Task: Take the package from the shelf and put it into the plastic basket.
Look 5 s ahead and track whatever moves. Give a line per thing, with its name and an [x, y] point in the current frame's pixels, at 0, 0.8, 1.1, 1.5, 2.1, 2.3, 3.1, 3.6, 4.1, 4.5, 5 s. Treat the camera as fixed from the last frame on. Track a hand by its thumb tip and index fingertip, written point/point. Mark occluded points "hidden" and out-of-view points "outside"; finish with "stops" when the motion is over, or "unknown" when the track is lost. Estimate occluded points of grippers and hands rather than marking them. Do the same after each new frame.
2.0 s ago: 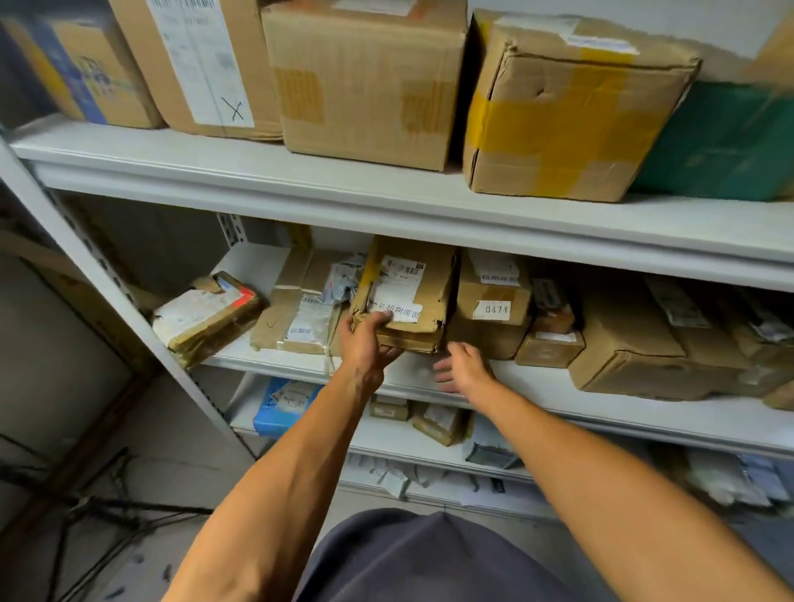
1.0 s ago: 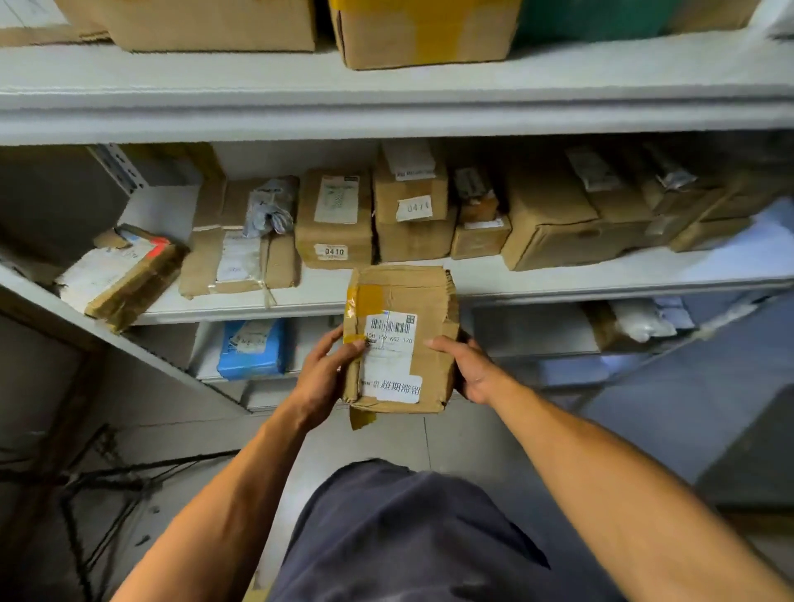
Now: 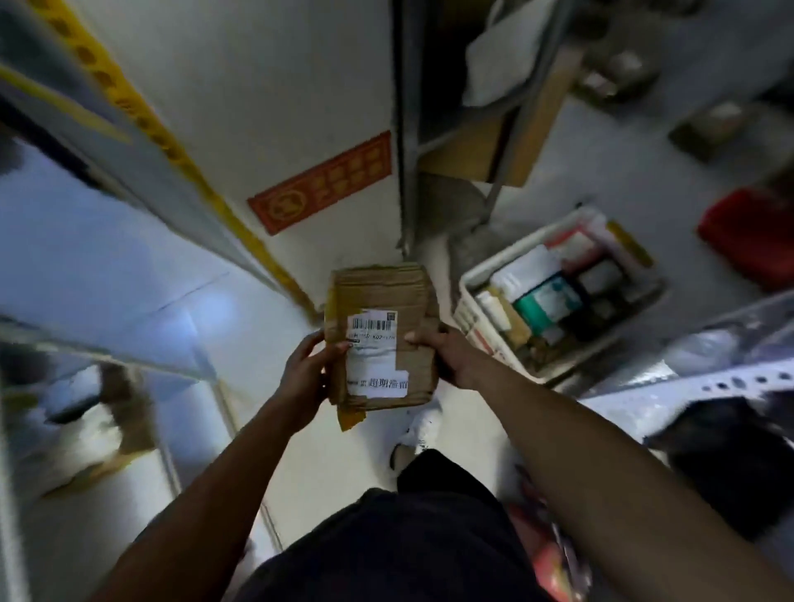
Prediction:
worn cardboard box with yellow tape: [381, 338] [505, 300] [516, 301] [502, 296] [493, 294] [496, 283] hidden hidden hidden hidden hidden
left hand: [346, 345]/[343, 332] [485, 292]/[476, 283] [502, 305]/[493, 300] [496, 313]/[487, 312] [487, 303]/[485, 304] [485, 296]/[482, 290] [308, 313]/[298, 284] outside outside outside outside
right hand: [404, 342]/[404, 330] [519, 310]/[524, 314] [529, 300]/[530, 304] [507, 292]/[508, 287] [501, 296]/[513, 292] [508, 296]/[511, 289] [351, 275]/[326, 261] outside outside outside outside

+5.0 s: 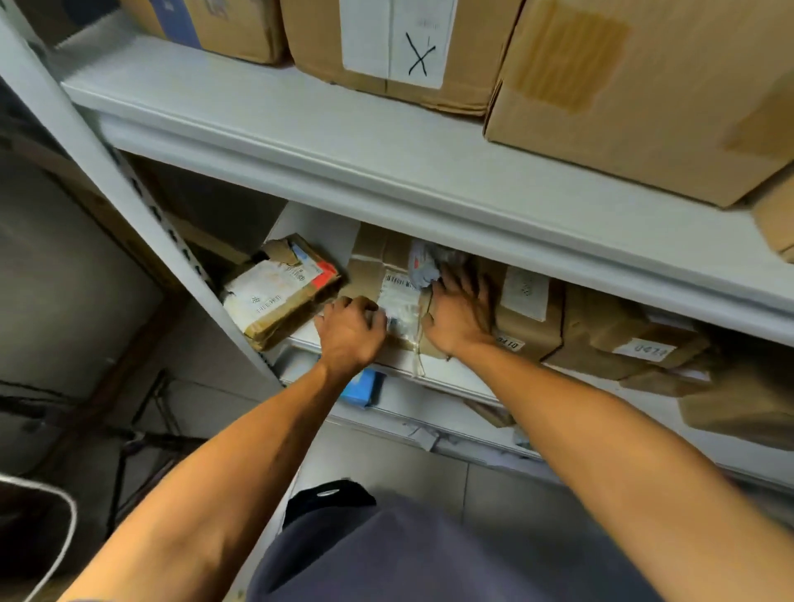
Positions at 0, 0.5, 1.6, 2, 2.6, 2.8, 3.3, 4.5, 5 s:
pale blue plastic mailer bag: [432, 263] [392, 341] [383, 386] [362, 372] [365, 327] [369, 319] [289, 250] stops
small battered box with red-edged label: [280, 290] [280, 290] [280, 290] [280, 290] [288, 278] [288, 265] [295, 288] stops
flat strapped cardboard package: [391, 288] [391, 288] [391, 288] [391, 288] [391, 288] [391, 288] [391, 288] [398, 280] [390, 319]
left hand: [383, 308]/[375, 311] [389, 347]/[385, 332] [347, 394]/[349, 377] [319, 367]/[318, 379] [265, 319]/[266, 330] [294, 305]/[297, 310] [268, 295]/[287, 297] [374, 352]/[364, 324] [360, 385]/[345, 385]
right hand: [423, 312]/[430, 276] [429, 336]/[446, 322] [397, 398]/[386, 384] [370, 359]/[363, 360] [381, 352]/[372, 333] [382, 344]/[376, 323] [337, 283]/[342, 273] [403, 339]/[412, 341] [404, 390]/[407, 399]

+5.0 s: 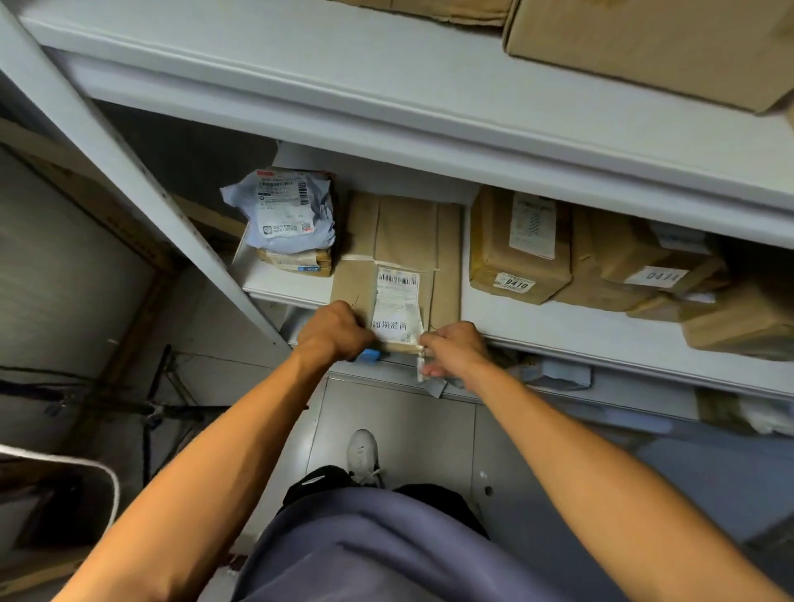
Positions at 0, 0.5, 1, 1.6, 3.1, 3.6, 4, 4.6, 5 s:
flat strapped cardboard package: [397, 271] [396, 282] [399, 358] [500, 431] outside outside outside outside outside
left hand: [375, 338]/[361, 340] [371, 327]/[333, 298] [362, 352]/[361, 347] [470, 415]/[465, 404] outside outside outside outside outside
right hand: [418, 339]/[422, 347] [426, 333]/[452, 322] [447, 378]/[444, 395] [548, 453]/[552, 440] outside outside outside outside outside

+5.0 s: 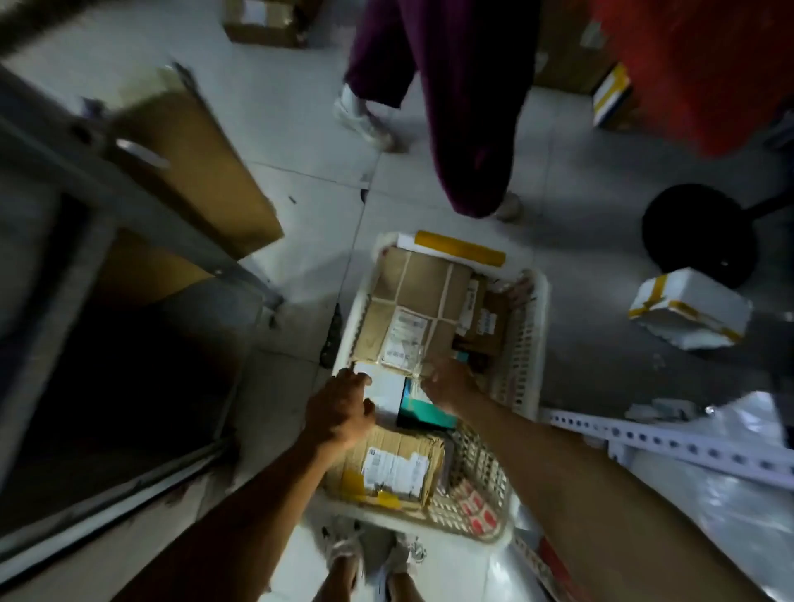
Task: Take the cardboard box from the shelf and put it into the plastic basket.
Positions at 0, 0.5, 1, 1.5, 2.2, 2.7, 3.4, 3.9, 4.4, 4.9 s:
left hand: [372, 400]/[371, 379] outside unknown
right hand: [424, 382]/[422, 368] outside unknown

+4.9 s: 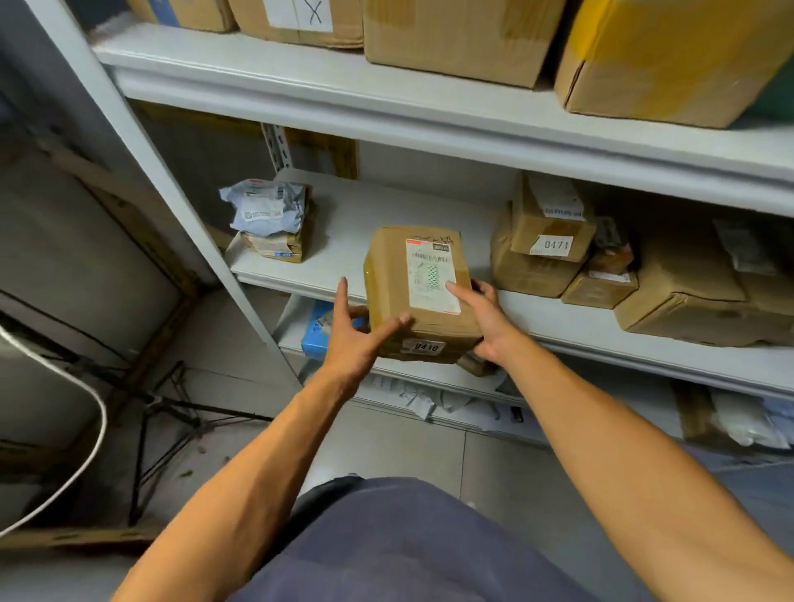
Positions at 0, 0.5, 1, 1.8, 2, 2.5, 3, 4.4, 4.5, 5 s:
cardboard box labelled 0410: [422, 293] [438, 290] [414, 290] [370, 247] [365, 236] [364, 235] [364, 235] hidden hidden hidden
narrow cardboard box labelled 0474: [552, 218] [552, 218] [552, 218] [552, 218] [552, 218] [552, 218] [552, 218] [704, 537] outside outside
left hand: [410, 318]/[357, 280] [393, 256]/[393, 281] [380, 324]/[359, 287] [336, 257]/[324, 247] [333, 251]/[321, 227] [344, 267]/[345, 288] [500, 271]/[499, 231] [634, 519]/[646, 499] [652, 578]/[675, 568] outside
right hand: [443, 290]/[462, 287] [480, 280]/[442, 310] [441, 339]/[467, 268] [394, 237]/[416, 233] [372, 241]/[388, 237] [439, 271]/[445, 267] [550, 291]/[597, 262] [679, 590]/[695, 593] outside outside

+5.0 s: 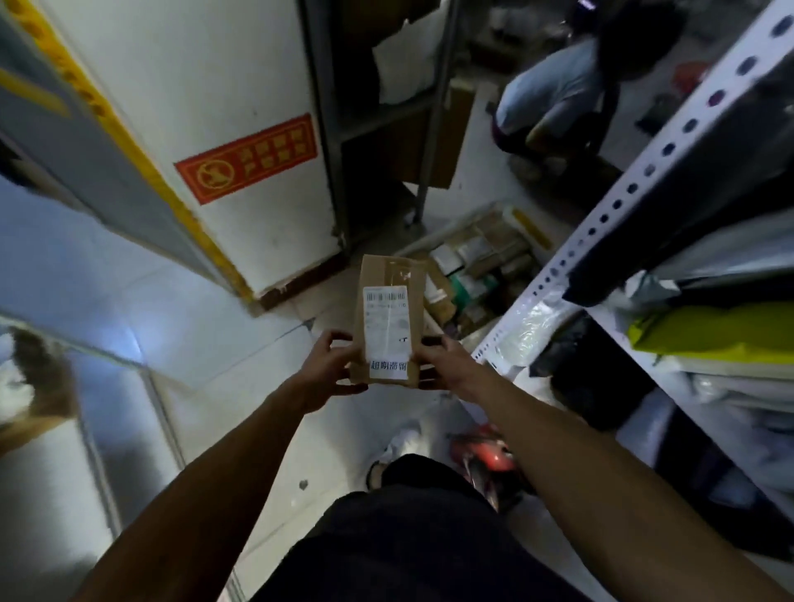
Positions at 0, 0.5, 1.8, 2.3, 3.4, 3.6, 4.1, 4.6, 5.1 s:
narrow cardboard box labelled 0474: [390, 320] [432, 277] [520, 265] [526, 274] [527, 271] [527, 271] [527, 271] hidden hidden
left hand: [366, 353]/[355, 343] [401, 295]/[398, 287] [503, 270]/[507, 270] [509, 279]/[508, 282] [482, 213]/[492, 215] [475, 184]/[485, 186] [400, 149]/[410, 150] [253, 231]/[262, 217] [10, 430]/[6, 405]
right hand: [404, 351]/[414, 345] [436, 305]/[440, 312] [505, 280]/[509, 293] [516, 290]/[508, 295] [500, 227]/[500, 231] [497, 190]/[497, 190] [440, 165]/[442, 174] [291, 207]/[296, 213] [53, 364]/[68, 359]

